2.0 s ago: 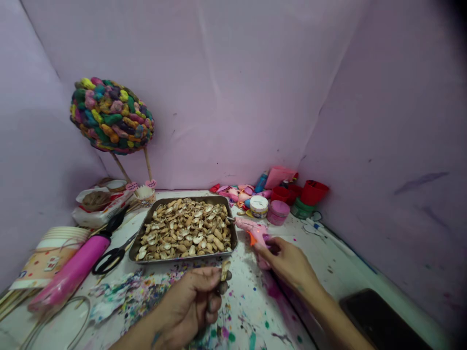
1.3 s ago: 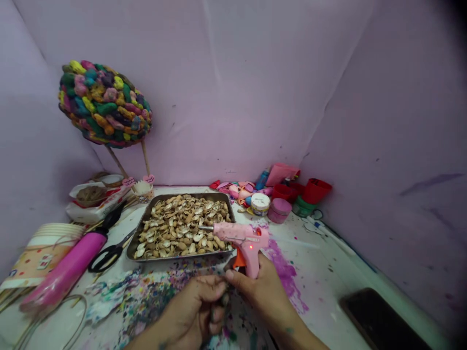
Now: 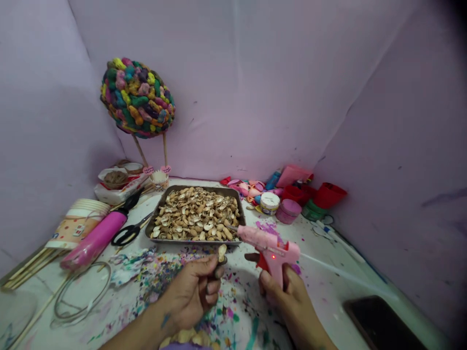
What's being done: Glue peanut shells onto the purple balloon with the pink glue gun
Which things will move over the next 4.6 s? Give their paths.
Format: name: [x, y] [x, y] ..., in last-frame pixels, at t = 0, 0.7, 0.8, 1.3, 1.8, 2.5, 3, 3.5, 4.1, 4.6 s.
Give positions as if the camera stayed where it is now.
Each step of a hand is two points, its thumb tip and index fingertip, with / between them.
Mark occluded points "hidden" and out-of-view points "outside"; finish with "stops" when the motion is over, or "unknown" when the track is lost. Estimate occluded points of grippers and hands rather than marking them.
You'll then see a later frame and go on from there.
pink glue gun: [271, 249] [269, 269] [268, 269] [270, 266] [271, 266] [271, 266] [267, 270] stops
left hand: [221, 261]/[216, 266] [220, 261]/[213, 265] [220, 261]/[213, 265] [221, 261]/[215, 267] [221, 263]/[213, 268] [220, 261]/[212, 267] [221, 257]/[214, 267] [223, 259]/[216, 262] [218, 252]/[214, 253] [218, 252]/[211, 253]
right hand: [261, 271]/[255, 260] [270, 289]/[259, 300] [271, 289]/[259, 300] [272, 286]/[263, 303] unknown

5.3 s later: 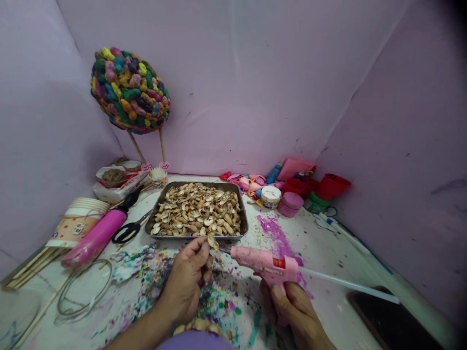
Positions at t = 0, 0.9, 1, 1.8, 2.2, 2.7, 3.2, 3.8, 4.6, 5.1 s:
pink glue gun: [270, 264] [270, 263] [271, 263] [263, 219] [267, 240] stops
purple balloon with glued peanut shells: [194, 341] [194, 341] [194, 341] [194, 341] outside hidden hidden hidden hidden hidden
peanut shell: [213, 243] [215, 245] [215, 244] [210, 243] [189, 228] [106, 222] [122, 238] [127, 244] hidden hidden
left hand: [216, 243]/[209, 245] [217, 247]/[212, 248] [217, 247]/[212, 248] [213, 245]/[202, 249] [190, 232]/[181, 235] [127, 235]/[131, 240] [127, 255]/[143, 243] [123, 250]/[140, 240] unknown
right hand: [272, 282]/[276, 316] [273, 280]/[278, 312] [273, 279]/[278, 310] [264, 217]/[267, 231] [273, 269]/[263, 279] unknown

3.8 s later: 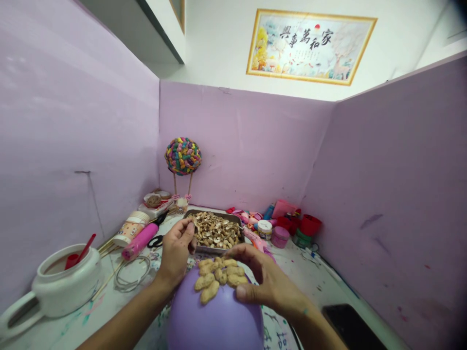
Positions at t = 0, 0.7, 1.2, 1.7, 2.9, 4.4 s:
purple balloon with glued peanut shells: [215, 311] [211, 282] [218, 277] [219, 277] [209, 277] [211, 284]
peanut shell: [194, 222] [192, 245] [199, 254] [206, 263] [206, 245] [207, 263]
left hand: [195, 222]/[197, 223] [185, 245]/[195, 248] unknown
right hand: [236, 293]/[229, 258] [237, 283]/[234, 249] [224, 274]/[233, 245] [224, 273]/[233, 246] [223, 275]/[232, 239] [213, 298]/[223, 253]

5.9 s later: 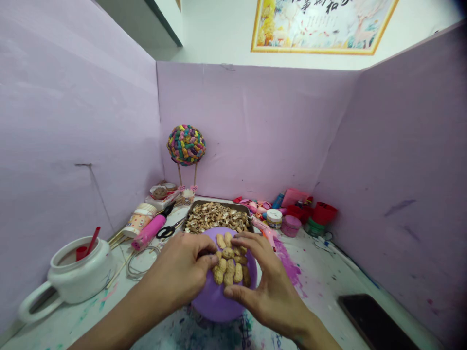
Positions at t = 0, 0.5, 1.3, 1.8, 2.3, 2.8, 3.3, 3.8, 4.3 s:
purple balloon with glued peanut shells: [222, 276] [223, 275] [224, 276] [222, 271] [226, 266] [227, 266] [227, 266] [225, 268] [207, 265]
left hand: [213, 258]/[221, 265] [213, 256]/[216, 265] [224, 255]/[220, 254] [208, 246]/[210, 243] [219, 271]/[216, 264] [217, 272]/[222, 266] [219, 267]/[226, 263] [222, 260]/[217, 264] [213, 235]/[208, 239]
right hand: [225, 291]/[232, 245] [226, 288]/[233, 243] [242, 288]/[235, 242] [245, 289]/[236, 242] [245, 287]/[237, 242] [245, 289]/[237, 241] [246, 286]/[238, 241] [242, 291]/[236, 243] [239, 281]/[233, 240]

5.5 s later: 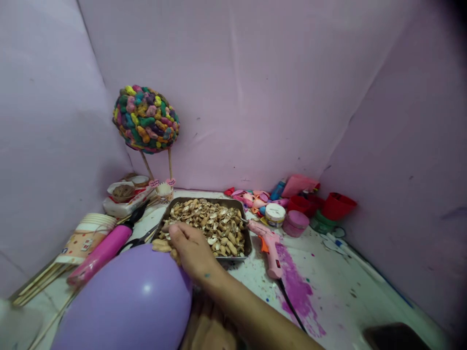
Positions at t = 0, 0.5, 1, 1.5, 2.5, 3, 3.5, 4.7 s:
pink glue gun: [269, 240] [269, 240] [269, 240] [269, 240] [272, 251] [275, 242] [292, 332] [275, 332]
purple balloon with glued peanut shells: [128, 304] [174, 219] stops
peanut shell: hidden hidden hidden [235, 233] [227, 324] [214, 328] [198, 327] outside
right hand: [170, 229]/[160, 241] [231, 243]/[230, 241] [232, 249]/[231, 241] [232, 232]/[234, 240] [273, 254]/[276, 248] [263, 254]/[258, 253] [293, 347]/[273, 329] outside/[255, 345]

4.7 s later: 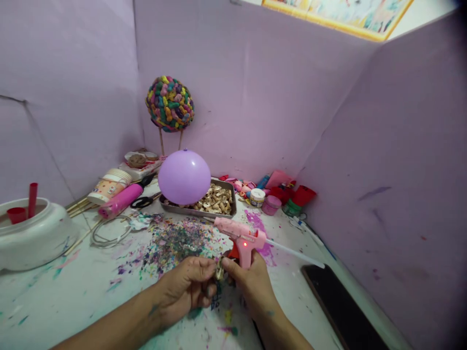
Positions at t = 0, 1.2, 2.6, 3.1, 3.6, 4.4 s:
pink glue gun: [243, 236] [241, 249] [245, 248] stops
peanut shell: [220, 269] [201, 240] [202, 240] [203, 239] [202, 238] [200, 237]
left hand: [219, 270]/[216, 275] [197, 243]/[195, 244] [202, 245]/[197, 248] [202, 245]/[195, 249] stops
right hand: [222, 258]/[230, 252] [242, 260]/[230, 270] [244, 260]/[235, 277] [243, 258]/[236, 273] [244, 258]/[237, 273] [244, 258]/[239, 277]

